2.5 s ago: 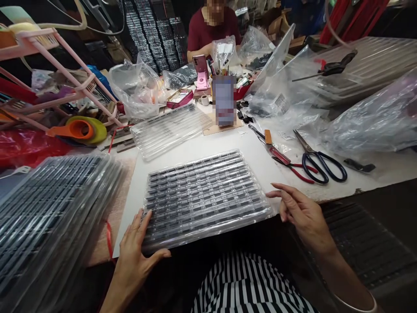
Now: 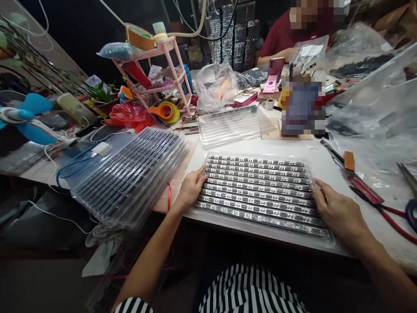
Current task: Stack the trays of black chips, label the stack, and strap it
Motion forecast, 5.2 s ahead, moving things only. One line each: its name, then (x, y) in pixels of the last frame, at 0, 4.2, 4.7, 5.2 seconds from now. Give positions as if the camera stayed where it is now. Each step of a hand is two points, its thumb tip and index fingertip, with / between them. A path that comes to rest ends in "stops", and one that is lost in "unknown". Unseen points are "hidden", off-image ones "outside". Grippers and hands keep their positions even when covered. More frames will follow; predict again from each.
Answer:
clear ribbed plastic tray lid: (259, 190) outside (354, 187) (296, 175)
left hand: (205, 177)/(206, 166) (309, 264)/(318, 247) (283, 255)/(292, 239) (240, 258)/(254, 251)
right hand: (313, 188)/(313, 183) outside unknown

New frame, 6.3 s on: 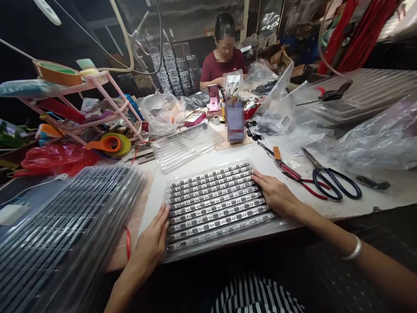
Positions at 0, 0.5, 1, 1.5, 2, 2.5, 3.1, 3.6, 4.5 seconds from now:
clear tray of black chips: (216, 205) (226, 237) (215, 177) (220, 205) (219, 205) (223, 202) (219, 202) (218, 204) (217, 206)
clear ribbed plastic tray lid: (216, 203) (225, 236) hidden hidden hidden hidden hidden hidden hidden
clear ribbed plastic tray lid: hidden hidden hidden (220, 203) (218, 203) (64, 172) (76, 205) stops
left hand: (165, 224)/(169, 206) (158, 264)/(164, 242) (143, 173)/(154, 178) (169, 201)/(166, 204) (162, 217)/(162, 204) (94, 228)/(58, 220) (174, 231)/(163, 208) (172, 223)/(160, 203) (175, 190)/(169, 179)
right hand: (264, 187)/(250, 176) (293, 230)/(275, 214) (262, 155)/(260, 152) (258, 186)/(259, 178) (256, 202)/(252, 188) (270, 194)/(265, 182) (268, 195)/(263, 183) (264, 192)/(260, 176) (243, 192)/(240, 174)

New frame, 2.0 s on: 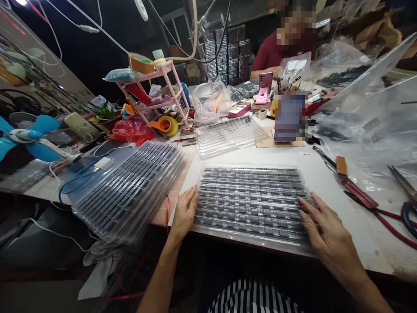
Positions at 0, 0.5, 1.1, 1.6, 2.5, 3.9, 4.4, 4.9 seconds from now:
clear ribbed plastic tray lid: (251, 200) (139, 141) (143, 167) stops
left hand: (198, 195)/(199, 185) (153, 187)/(133, 174) (205, 211)/(199, 188) (204, 204)/(196, 183) (211, 176)/(206, 164) (193, 215)/(190, 194) (208, 197)/(200, 176) (206, 201)/(198, 178)
right hand: (300, 214)/(296, 196) (323, 211)/(317, 194) (318, 211)/(314, 195) (313, 206)/(310, 186) (284, 197)/(283, 177) (327, 217)/(320, 202) (317, 229)/(315, 206) (315, 232)/(316, 207)

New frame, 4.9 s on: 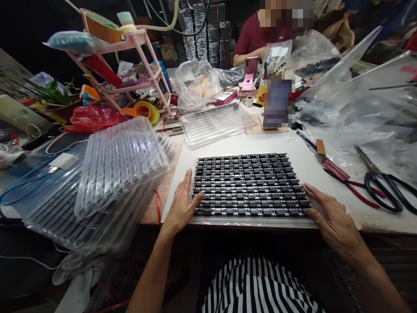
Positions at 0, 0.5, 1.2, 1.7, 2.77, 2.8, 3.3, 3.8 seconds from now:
left hand: (203, 192)/(191, 169) (209, 225)/(194, 189) (203, 221)/(191, 191) (204, 214)/(187, 184) (203, 214)/(188, 185) (203, 214)/(188, 185) (204, 215)/(188, 183) (206, 220)/(190, 185)
right hand: (306, 207)/(305, 185) (294, 228)/(306, 190) (292, 226)/(309, 192) (294, 216)/(313, 183) (293, 215)/(316, 186) stops

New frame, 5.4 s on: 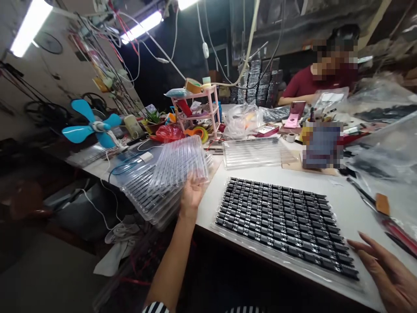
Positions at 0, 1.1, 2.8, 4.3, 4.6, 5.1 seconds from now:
clear tray of black chips: (279, 220) (273, 214) outside hidden hidden hidden
clear ribbed plastic tray lid: (179, 163) (276, 213) outside hidden hidden hidden
clear tray of black chips: (150, 193) (150, 193) (150, 193) (150, 193) (171, 174) (162, 189)
left hand: (193, 174)/(195, 167) (228, 195)/(226, 185) outside (273, 287)/(275, 280) (168, 207)/(164, 193) (107, 227)/(113, 211)

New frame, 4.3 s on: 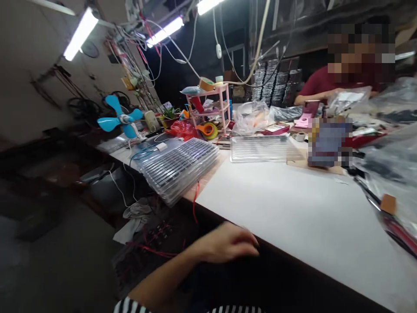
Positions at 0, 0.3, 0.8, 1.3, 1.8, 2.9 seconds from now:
clear tray of black chips: (179, 163) (183, 160) (177, 173) (177, 180) (229, 166) (270, 208)
left hand: (256, 252)/(260, 250) (176, 185)/(174, 174) (128, 193)/(133, 183) (140, 184)/(142, 174) (179, 155)/(182, 160) (246, 206)/(250, 186)

